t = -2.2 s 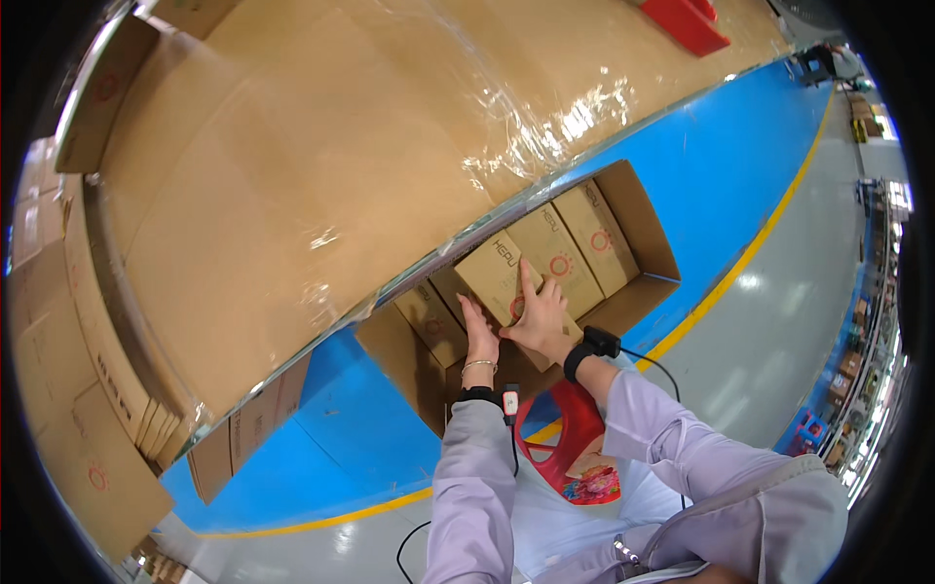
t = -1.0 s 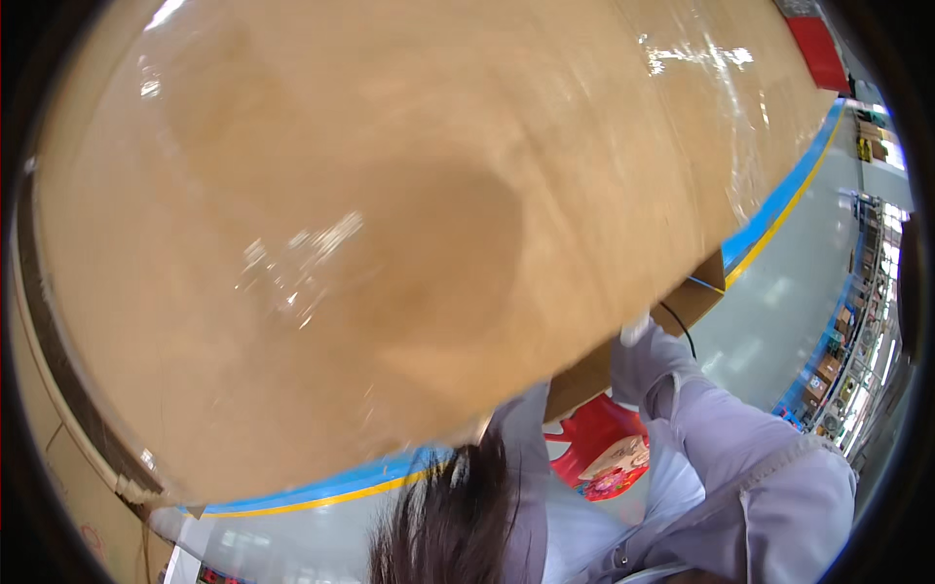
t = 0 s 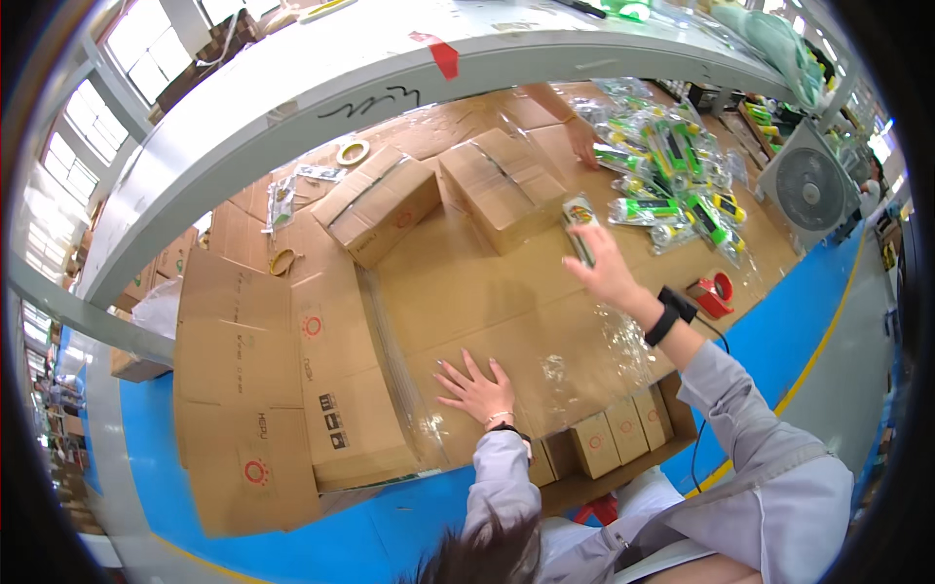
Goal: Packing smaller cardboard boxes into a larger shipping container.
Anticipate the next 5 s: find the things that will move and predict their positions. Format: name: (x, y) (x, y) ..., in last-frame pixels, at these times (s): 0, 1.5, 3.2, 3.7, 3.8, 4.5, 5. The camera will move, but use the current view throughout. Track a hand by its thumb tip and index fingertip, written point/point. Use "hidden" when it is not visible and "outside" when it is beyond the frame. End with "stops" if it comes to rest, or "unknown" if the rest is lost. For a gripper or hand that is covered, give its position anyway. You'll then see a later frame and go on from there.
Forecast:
small HEPU cardboard box: (503, 187) (528, 310) (644, 373) (632, 495) (617, 493) (570, 454) hidden
left hand: (492, 363)/(462, 351) (472, 359)/(450, 345) (679, 436)/(656, 420) (624, 531)/(606, 531) (613, 530)/(596, 532) (542, 447)/(552, 448) unknown
right hand: (568, 260)/(573, 229) (526, 289)/(563, 251) (676, 365)/(663, 353) (654, 484)/(658, 462) (631, 475)/(630, 464) (558, 468)/(586, 433) (563, 457)/(573, 440)

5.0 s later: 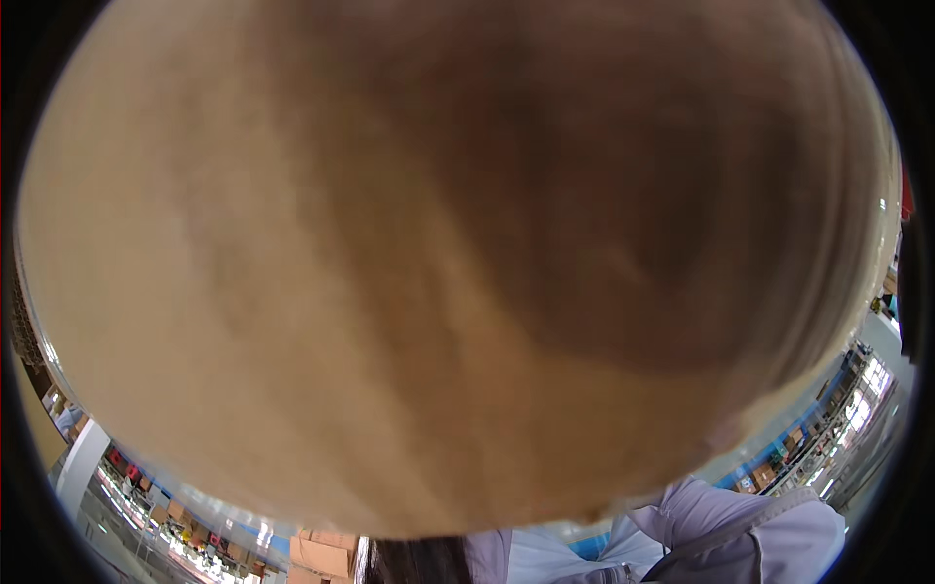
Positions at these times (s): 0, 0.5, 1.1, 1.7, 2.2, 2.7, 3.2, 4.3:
small HEPU cardboard box: hidden hidden (567, 303) (555, 285) stops
right hand: (545, 280)/(573, 256) (519, 307)/(540, 286) (531, 313)/(540, 269) (497, 566)/(442, 314) unknown

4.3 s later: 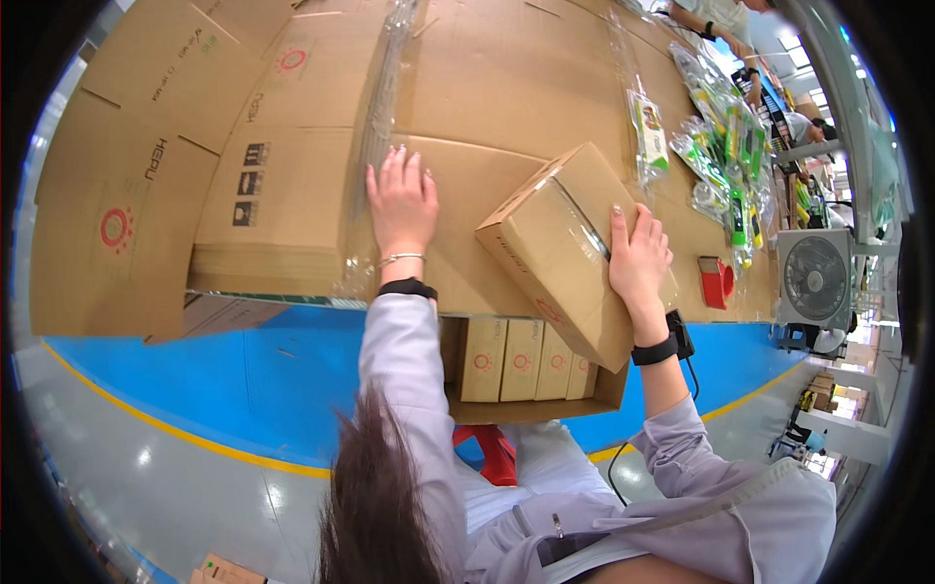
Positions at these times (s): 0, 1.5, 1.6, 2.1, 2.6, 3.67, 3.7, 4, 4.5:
small HEPU cardboard box: (573, 251) (492, 369) (469, 367) (439, 358) (451, 368) (393, 372) (394, 373) (392, 376) (417, 369)
left hand: (422, 174)/(413, 151) (530, 405)/(476, 376) (510, 399)/(456, 370) (490, 395)/(440, 373) (505, 403)/(462, 375) (420, 398)/(408, 392) (421, 398)/(411, 393) (431, 400)/(429, 406) (475, 393)/(444, 388)
right hand: (617, 215)/(639, 208) (538, 359)/(524, 356) (518, 356)/(504, 355) (479, 347)/(456, 349) (470, 353)/(456, 357) (453, 360)/(475, 328) (453, 362)/(476, 329) (455, 361)/(472, 330) (469, 355)/(468, 333)

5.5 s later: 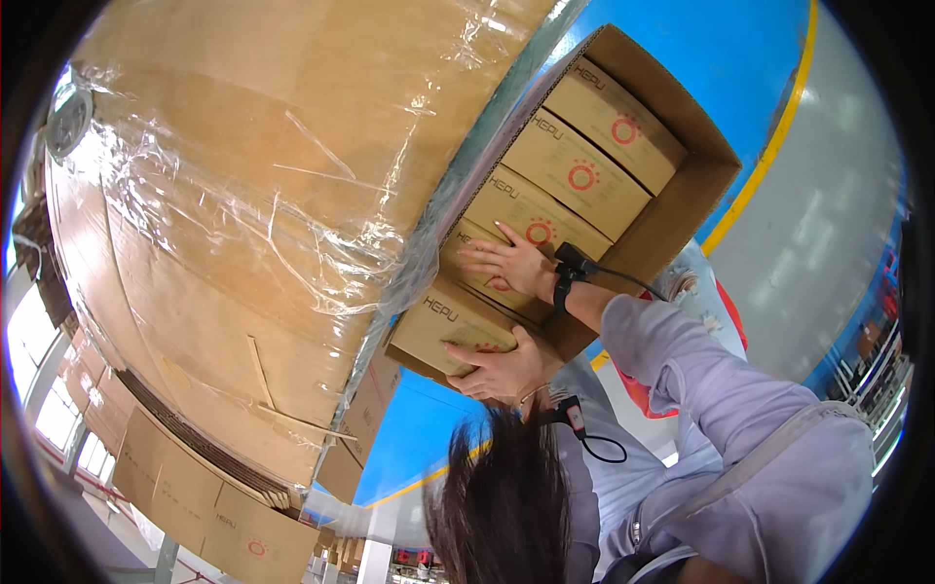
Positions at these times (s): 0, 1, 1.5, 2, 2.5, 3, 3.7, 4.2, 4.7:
small HEPU cardboard box: (492, 273) (500, 272) (511, 267) (507, 272) (509, 274) (509, 274) (494, 273) (505, 271) hidden
small HEPU cardboard box: (460, 334) (464, 344) (478, 370) (463, 352) (462, 339) (470, 330) (453, 335) (464, 317) (481, 326)
left hand: (508, 333)/(441, 349) (503, 351)/(430, 370) (544, 379)/(487, 391) (509, 357)/(433, 383) (514, 331)/(444, 361) (513, 318)/(447, 346) (500, 331)/(432, 359) (485, 313)/(424, 335) (446, 377)/(426, 360)
right hand: (489, 278)/(463, 264) (493, 278)/(470, 259) (492, 303)/(468, 250) (498, 292)/(460, 256) (500, 284)/(466, 260) (509, 279)/(481, 256) (501, 280)/(473, 260) (496, 285)/(493, 225) (445, 341)/(414, 278)

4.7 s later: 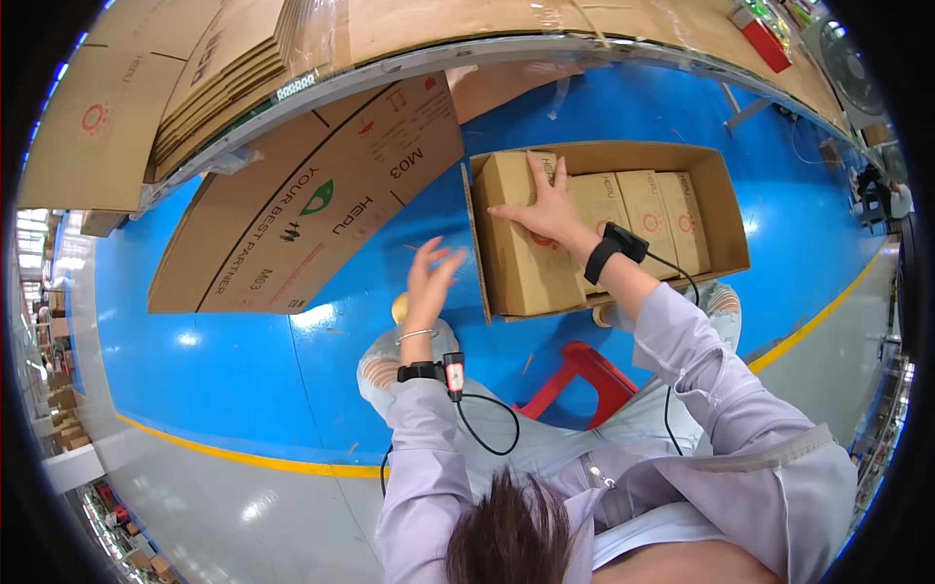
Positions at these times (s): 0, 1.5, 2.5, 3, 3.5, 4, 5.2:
small HEPU cardboard box: (529, 234) (519, 231) (527, 217) (523, 223) (533, 224) (521, 225) (514, 212)
left hand: (453, 250)/(432, 237) (479, 259)/(475, 228) (480, 262)/(480, 238) stops
right hand: (496, 214)/(534, 152) (485, 237)/(527, 168) (494, 220)/(530, 150) (492, 220)/(528, 150) (528, 217)/(563, 160) (496, 225)/(541, 160) (490, 243)/(525, 179)

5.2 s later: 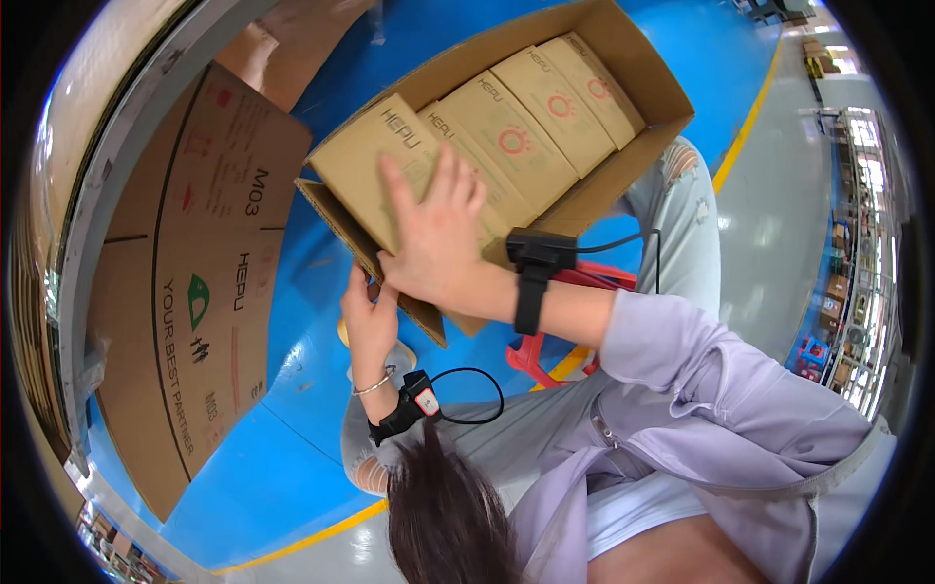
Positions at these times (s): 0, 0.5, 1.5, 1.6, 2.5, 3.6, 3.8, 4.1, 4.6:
small HEPU cardboard box: (470, 168) (470, 168) (470, 168) (470, 168) (442, 185) (530, 128) (543, 112) (543, 113) (555, 113)
small HEPU cardboard box: (402, 197) (415, 209) (605, 91) (597, 86) (601, 77) (626, 78) (661, 53) (692, 37) (503, 130)
left hand: (398, 272)/(378, 239) (396, 273)/(376, 242) (431, 222)/(392, 191) (470, 200)/(429, 172) (469, 178)/(384, 168) (572, 133)/(475, 79) (584, 104)/(483, 69) (525, 75)/(471, 94) (377, 145)/(423, 130)
right hand: (395, 246)/(392, 151) (391, 230)/(400, 122) (599, 109)/(618, 27) (583, 101)/(599, 28) (574, 77)/(599, 24) (626, 73)/(647, 13) (677, 45)/outside (749, 26)/outside (531, 79)/(511, 5)

